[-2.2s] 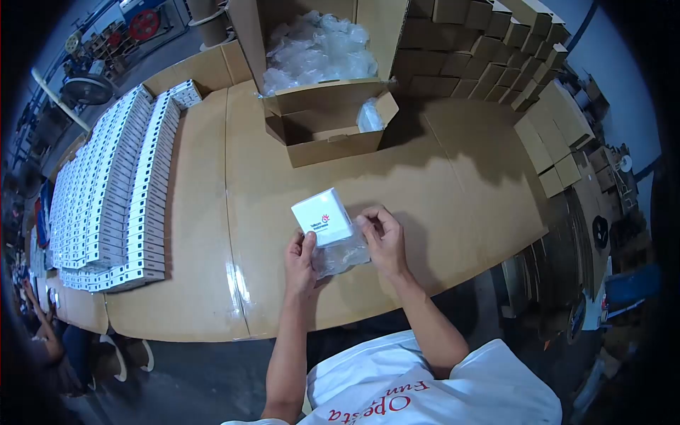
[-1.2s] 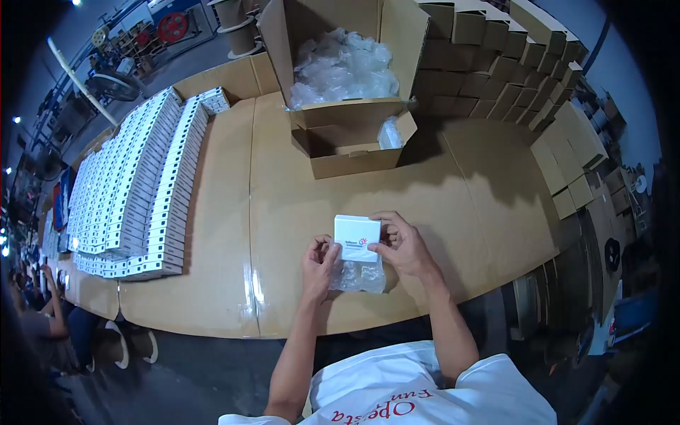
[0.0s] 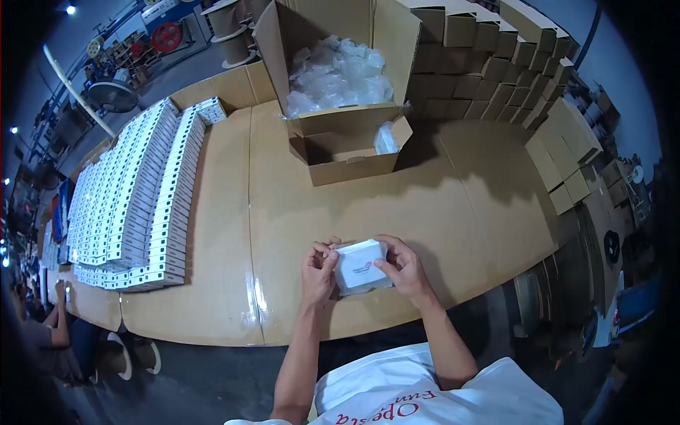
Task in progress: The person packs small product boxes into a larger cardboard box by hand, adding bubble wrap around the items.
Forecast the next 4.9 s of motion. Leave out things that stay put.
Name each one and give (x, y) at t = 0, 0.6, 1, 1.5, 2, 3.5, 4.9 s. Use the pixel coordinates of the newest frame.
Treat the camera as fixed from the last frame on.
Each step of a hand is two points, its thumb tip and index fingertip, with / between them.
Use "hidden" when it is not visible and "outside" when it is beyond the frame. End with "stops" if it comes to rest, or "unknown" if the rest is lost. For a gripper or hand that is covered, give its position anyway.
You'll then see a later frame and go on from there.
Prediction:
white product box with red logo: (360, 265) (361, 255) (363, 259) (364, 258) (364, 254) (387, 152) (376, 143)
clear bubble wrap pouch: (361, 270) (361, 256) (363, 260) (364, 258) (362, 255) (385, 149) (376, 140)
left hand: (337, 253)/(332, 252) (337, 253)/(328, 241) (356, 263)/(354, 255) (353, 256)/(342, 262) (350, 247)/(338, 259) (282, 220)/(268, 195) (210, 120)/(208, 114)
right hand: (374, 262)/(376, 237) (375, 259)/(384, 227) (372, 264)/(369, 252) (376, 251)/(380, 252) (380, 263)/(375, 247) (399, 171)/(407, 159) (386, 151)/(388, 143)

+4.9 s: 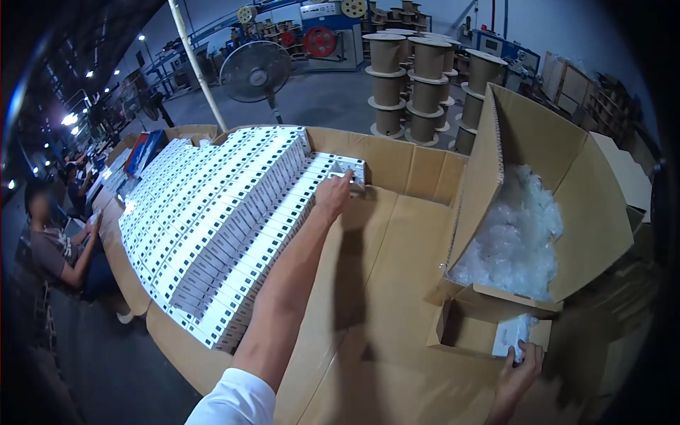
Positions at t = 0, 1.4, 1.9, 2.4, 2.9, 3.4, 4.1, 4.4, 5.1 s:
white product box with red logo: (348, 176) outside outside outside outside outside outside outside outside
clear bubble wrap pouch: hidden hidden hidden (549, 224) (437, 418) outside outside outside outside
left hand: (345, 189)/(346, 179) (419, 403)/(415, 400) (538, 239)/(548, 212) (548, 212)/(545, 202) (437, 411)/(444, 405) outside outside/(419, 424) outside/(415, 424) (401, 419)/(406, 418)
right hand: (514, 354)/(521, 348) outside/(445, 419) outside/(462, 422) outside/(517, 403) outside outside outside outside outside

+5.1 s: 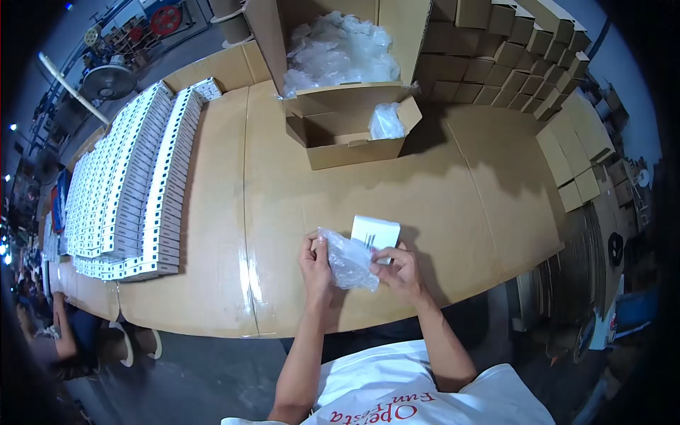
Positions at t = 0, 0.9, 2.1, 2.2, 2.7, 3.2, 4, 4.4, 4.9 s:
white product box with red logo: (375, 238) (381, 222) (366, 206) (355, 215) (389, 207) (390, 208) (373, 220) (383, 213) (375, 225)
left hand: (320, 235)/(327, 234) (349, 267)/(349, 248) (362, 257)/(352, 244) (360, 253)/(356, 247) (364, 256)/(354, 243) (359, 260)/(351, 252) stops
right hand: (368, 271)/(373, 258) (388, 230)/(379, 231) (366, 247)/(369, 236) (364, 253)/(365, 241) (395, 225)/(416, 177) (393, 224)/(418, 189) (388, 230)/(402, 215) (397, 224)/(411, 209) (389, 235)/(403, 218)

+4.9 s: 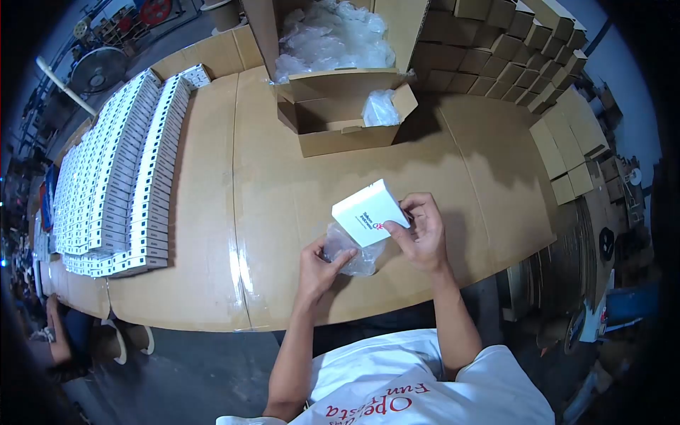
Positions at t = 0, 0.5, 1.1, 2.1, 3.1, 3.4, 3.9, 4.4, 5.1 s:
white product box with red logo: (371, 214) (385, 215) (361, 219) (329, 213) (322, 217) (324, 217) (326, 220) (322, 224) (316, 233)
clear bubble wrap pouch: (354, 252) (356, 255) (356, 259) (352, 258) (341, 265) (342, 266) (336, 271) (335, 273) (346, 290)
left hand: (354, 253)/(347, 243) (354, 254)/(347, 244) (355, 257)/(348, 244) (324, 233)/(330, 229) (304, 230)/(319, 226) (306, 231)/(321, 229) (308, 233)/(321, 231) (306, 236)/(317, 233) (312, 246)/(332, 244)
right hand: (386, 224)/(400, 206) (399, 219)/(404, 201) (367, 216)/(369, 196) (370, 230)/(370, 224) (369, 237)/(361, 228) (366, 237)/(366, 230) (375, 239)/(377, 233) (367, 242)/(370, 236) (347, 270)/(351, 250)

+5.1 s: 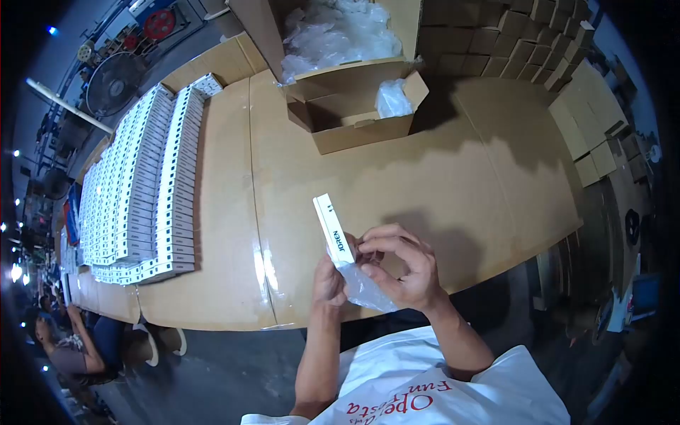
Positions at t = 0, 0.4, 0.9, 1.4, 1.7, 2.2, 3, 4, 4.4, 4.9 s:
white product box with red logo: (334, 231) (336, 226) (347, 226) (348, 235) (357, 230) (368, 226) (361, 243) (370, 233) (375, 234) (376, 227)
clear bubble wrap pouch: (364, 287) (364, 281) (356, 278) (353, 272) (365, 260) (367, 252) (360, 239) (370, 234) (375, 236) (376, 225)
left hand: (330, 244)/(351, 241) (325, 240)/(349, 233) (330, 239)/(352, 233) (333, 218)/(336, 197) (333, 218)/(332, 205) (348, 232)/(348, 223) (332, 239)/(331, 234) (354, 234)/(348, 226) (362, 238)/(359, 232) (354, 220)/(344, 226)
right hand: (363, 267)/(365, 247) (361, 256)/(368, 250) (369, 247)/(367, 243) (370, 240)/(371, 239) (385, 227)/(389, 195) (380, 237)/(383, 204) (381, 236)/(376, 227) (388, 223)/(382, 208) (389, 234)/(385, 227) (393, 221)/(397, 209)

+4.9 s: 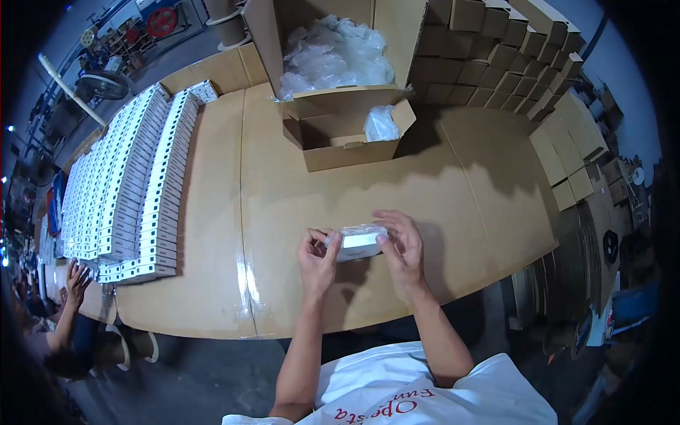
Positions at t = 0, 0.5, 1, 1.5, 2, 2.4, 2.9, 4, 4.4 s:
white product box with red logo: (359, 242) (360, 247) (361, 247) (352, 247) (387, 131) (373, 117) (368, 124) stops
clear bubble wrap pouch: (359, 240) (360, 249) (360, 249) (352, 249) (387, 130) (374, 117) (369, 124) stops
white product box with red logo: (204, 91) (204, 91) (204, 91) (204, 91) (204, 91) (204, 91) (207, 92) (210, 70) (310, 191)
left hand: (339, 235)/(329, 240) (340, 248)/(340, 237) (350, 252)/(348, 237) (349, 253)/(339, 236) (236, 204)/(225, 183) (199, 128)/(192, 113) (204, 100)/(198, 84) (203, 80)/(199, 66) (302, 223)/(295, 215)
right hand: (376, 237)/(380, 226) (369, 250)/(369, 236) (371, 252)/(371, 236) (374, 252)/(366, 237) (398, 155)/(407, 143) (381, 132)/(387, 124) (377, 134)/(381, 125) (375, 133)/(377, 110) (316, 193)/(329, 162)

